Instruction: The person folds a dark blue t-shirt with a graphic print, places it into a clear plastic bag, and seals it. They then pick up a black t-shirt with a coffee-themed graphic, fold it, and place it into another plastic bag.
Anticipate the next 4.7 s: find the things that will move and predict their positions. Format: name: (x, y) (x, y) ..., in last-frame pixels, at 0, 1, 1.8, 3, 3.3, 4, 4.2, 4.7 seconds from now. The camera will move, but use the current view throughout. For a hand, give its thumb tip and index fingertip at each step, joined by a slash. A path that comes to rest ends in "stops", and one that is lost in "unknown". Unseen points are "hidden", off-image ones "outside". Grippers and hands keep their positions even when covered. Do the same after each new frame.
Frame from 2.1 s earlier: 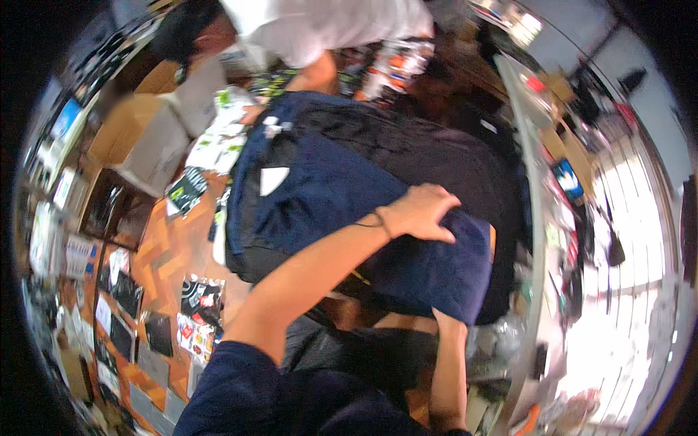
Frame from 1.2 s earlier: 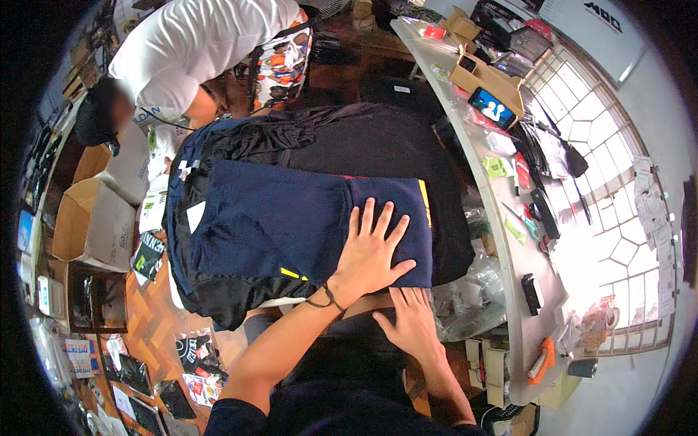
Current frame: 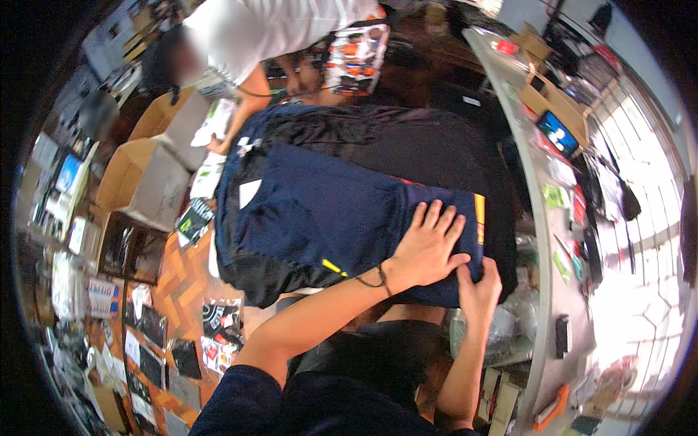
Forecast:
navy graphic t-shirt: (360, 223) (382, 223) (380, 215) (388, 228) (380, 214) (394, 200) (374, 220) (380, 219)
left hand: (466, 257)/(460, 216) (322, 183)/(351, 195) (339, 219)/(325, 192) (382, 218)/(368, 185) (386, 206)/(364, 198) (317, 207)/(337, 202) (330, 229)/(336, 223) (360, 234)/(356, 183)
right hand: (464, 264)/(475, 260) (443, 207)/(467, 156) (334, 283)/(339, 232) (439, 231)/(451, 223) (450, 217)/(410, 203) (354, 229)/(371, 170) (344, 248)/(355, 198) (446, 193)/(460, 187)

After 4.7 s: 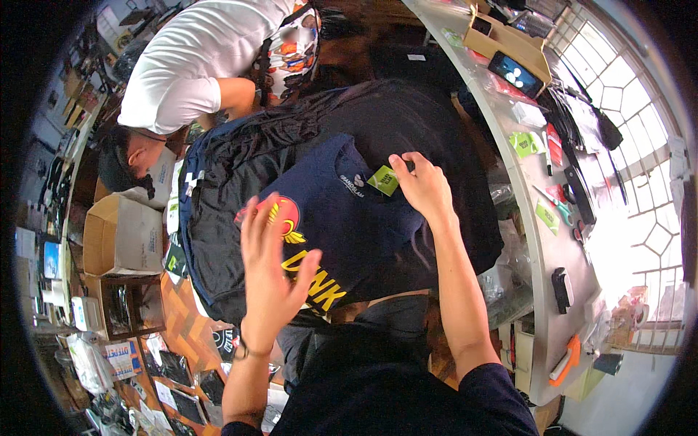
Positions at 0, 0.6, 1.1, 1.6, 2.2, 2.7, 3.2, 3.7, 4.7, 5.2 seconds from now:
navy graphic t-shirt: (329, 223) (312, 223) (329, 241) (314, 238) (321, 251) (374, 226) (403, 236) (393, 228) (382, 229) (382, 229)
clear plastic bag: hidden hidden hidden hidden hidden hidden hidden hidden (618, 236) (496, 173)
left hand: (310, 251)/(286, 203) (337, 254)/(298, 204) (307, 232)/(274, 195) (287, 203)/(259, 190) (262, 229)/(256, 209) (382, 302)/(359, 263) (360, 240)/(347, 198) (361, 241)/(343, 199) (359, 242)/(339, 200) (365, 289)/(315, 186)
right hand: (396, 170)/(411, 157) (350, 204)/(338, 193) (301, 202)/(307, 168) (349, 303)/(352, 289) (358, 305)/(357, 291) (449, 199)/(449, 195) (376, 240)/(416, 199) (583, 209)/(596, 218) (656, 203)/(652, 197) (513, 182)/(509, 187)

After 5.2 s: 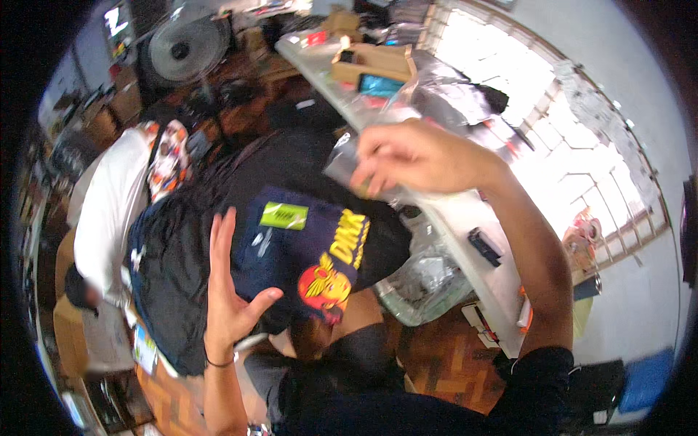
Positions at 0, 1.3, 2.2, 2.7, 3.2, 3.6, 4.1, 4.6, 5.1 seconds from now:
navy graphic t-shirt: (300, 256) (300, 256) (300, 256) (300, 256) (300, 256) (314, 248) (311, 241) (324, 239) (329, 267)
clear plastic bag: (354, 163) (191, 339) (208, 360) (190, 351) (188, 320) (182, 282) (187, 275) (208, 269) (208, 269)
left hand: (286, 292)/(229, 219) (173, 298)/(170, 299) (187, 333)/(181, 312) (233, 321)/(224, 311) (227, 293)/(204, 275) (220, 264)/(223, 246) (259, 248)/(259, 236) (286, 312)/(292, 260) (294, 298)/(319, 290)
right hand: (369, 165)/(371, 171) (157, 319)/(166, 276) (215, 275)/(218, 276) (215, 280)/(220, 282) (287, 251)/(280, 227) (358, 257)/(383, 235) (349, 272)/(342, 238) (381, 262)/(350, 245) (387, 302)/(356, 286)

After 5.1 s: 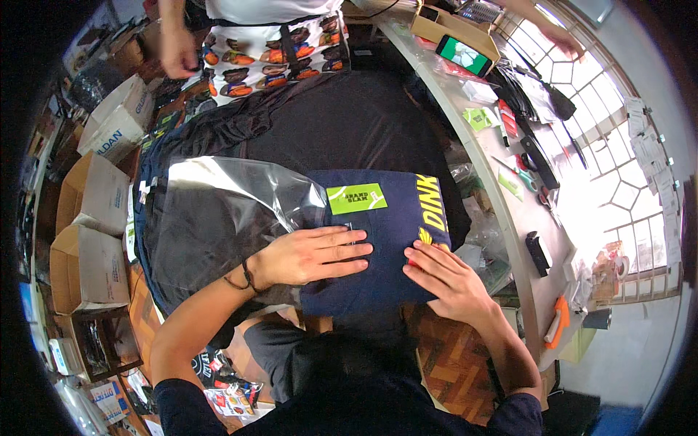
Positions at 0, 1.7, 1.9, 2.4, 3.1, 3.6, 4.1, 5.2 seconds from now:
navy graphic t-shirt: (376, 238) (381, 238) (379, 234) (379, 237) (387, 212) (370, 208) stops
clear plastic bag: (229, 223) (229, 223) (229, 223) (229, 223) (229, 223) (229, 223) (229, 223) (228, 251)
left hand: (333, 269)/(365, 264) (347, 252)/(365, 219) (348, 257)/(368, 229) (339, 258)/(366, 233) (340, 222)/(342, 204) (336, 198)/(339, 200) (252, 201)/(276, 201) (324, 245)/(292, 224)
right hand: (433, 289)/(407, 267) (427, 271)/(423, 238) (424, 270)/(421, 236) (424, 276)/(420, 238) (431, 225)/(437, 198) (365, 233)/(366, 154) (368, 214)/(376, 169) (365, 232)/(376, 185)

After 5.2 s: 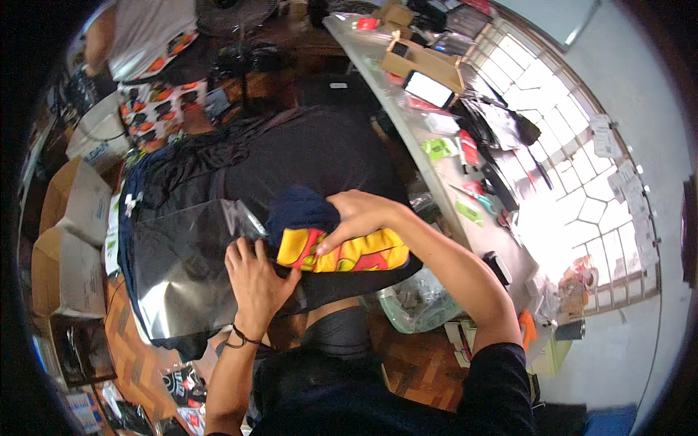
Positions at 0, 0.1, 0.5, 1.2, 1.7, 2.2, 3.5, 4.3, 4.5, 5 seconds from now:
navy graphic t-shirt: (333, 234) (335, 232) (341, 245) (376, 229) (370, 229) (376, 228) (373, 249) (254, 297) (271, 284) (299, 289)
clear plastic bag: (202, 267) (203, 262) (206, 257) (217, 260) (170, 284) (239, 330) (197, 308) (219, 312) (224, 305) (212, 302)
left hand: (288, 266)/(260, 246) (287, 261)/(260, 242) (269, 253)/(267, 232) (288, 247)/(292, 242) (154, 245)/(167, 235) (233, 260)/(233, 257) (190, 231)/(193, 234) (203, 236)/(197, 237) (200, 240)/(199, 234) (165, 238)/(163, 237)
right hand: (325, 254)/(337, 213) (327, 258)/(342, 214) (339, 274)/(352, 227) (375, 246)/(382, 208) (373, 250)/(378, 206) (380, 247)/(386, 203) (395, 274)/(369, 230) (272, 325)/(239, 279) (286, 313)/(255, 261) (324, 315)/(294, 268)

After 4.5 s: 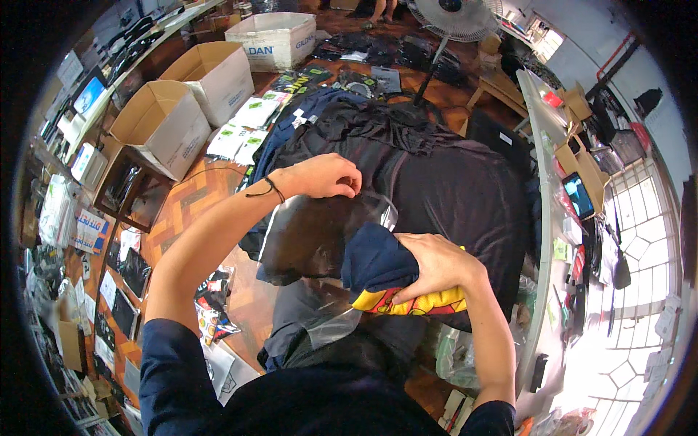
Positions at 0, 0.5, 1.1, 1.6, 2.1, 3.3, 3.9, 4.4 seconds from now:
navy graphic t-shirt: (398, 272) (416, 290) (422, 291) (420, 293) (423, 294) (384, 322) (387, 350) (438, 343)
clear plastic bag: (322, 256) (319, 249) (231, 274) (250, 275) (251, 269) (268, 349) (266, 346) (226, 339)
left hand: (353, 195)/(353, 189) (334, 174)/(332, 171) (274, 211)/(274, 209) (273, 207)/(267, 209) (302, 198)/(293, 203) (239, 383)/(234, 391) (247, 361)/(244, 366) (222, 336)/(221, 333)
right hand: (397, 303)/(394, 245) (422, 322)/(422, 271) (422, 323)/(432, 266) (425, 321)/(434, 266) (427, 323)/(435, 267) (363, 310)/(370, 269) (370, 339)/(384, 299) (427, 348)/(441, 318)

